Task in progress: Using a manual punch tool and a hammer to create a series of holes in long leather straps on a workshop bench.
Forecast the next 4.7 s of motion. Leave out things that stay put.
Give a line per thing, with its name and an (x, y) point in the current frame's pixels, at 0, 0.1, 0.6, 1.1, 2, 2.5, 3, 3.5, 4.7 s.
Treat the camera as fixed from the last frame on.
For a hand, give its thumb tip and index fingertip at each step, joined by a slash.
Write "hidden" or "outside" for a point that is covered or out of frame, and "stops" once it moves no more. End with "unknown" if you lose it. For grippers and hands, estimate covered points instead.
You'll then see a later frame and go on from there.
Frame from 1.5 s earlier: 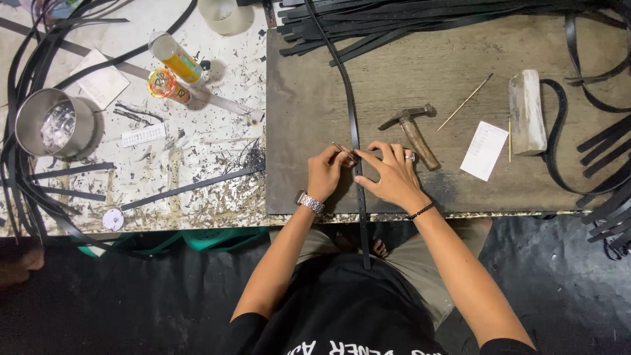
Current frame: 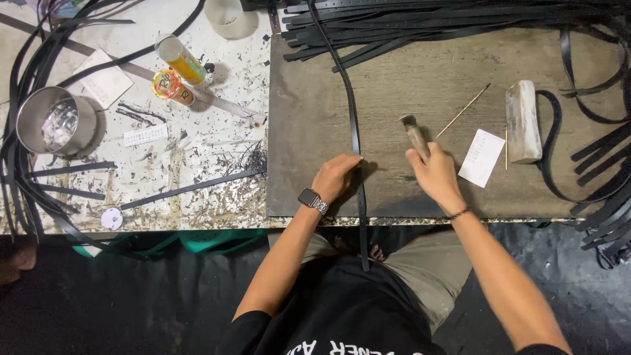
wooden-handled hammer: (416, 138) (413, 144) (414, 163) (415, 138) (415, 143) (415, 143) (415, 143) (415, 143) (411, 157)
small metal hole punch: (360, 160) (360, 158) (361, 159) (360, 161) (347, 152) (347, 151) (346, 148) (347, 148) (359, 154)
left hand: (351, 164)/(359, 163) (351, 164)/(360, 161) (353, 164)/(360, 162) (359, 167)/(362, 163) (347, 148)/(347, 153) (348, 154)/(347, 160) (347, 146)/(348, 151) (348, 147)/(348, 152) (351, 159)/(358, 155)
right hand: (413, 148)/(420, 155) (411, 157)/(417, 159) (404, 181)/(419, 191) (402, 153)/(423, 130) (356, 177)/(358, 157) (356, 178)/(358, 158) (357, 178)/(358, 158) (356, 177)/(358, 159) (401, 169)/(416, 189)

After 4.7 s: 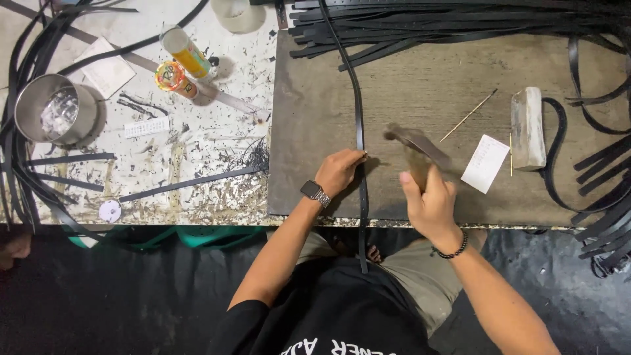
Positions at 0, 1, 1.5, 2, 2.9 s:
wooden-handled hammer: (418, 161) (421, 138) (421, 138) (421, 138) (388, 157)
small metal hole punch: (364, 155) (348, 142) (351, 142) (353, 144) (363, 149)
left hand: (356, 160)/(363, 156) (350, 139)/(351, 145) (353, 144)/(353, 145) (353, 148)/(354, 148) (348, 157)/(364, 153)
right hand: (407, 173)/(421, 193) (360, 175)/(363, 150) (360, 176)/(364, 153) (360, 177)/(364, 154) (386, 172)/(396, 172)

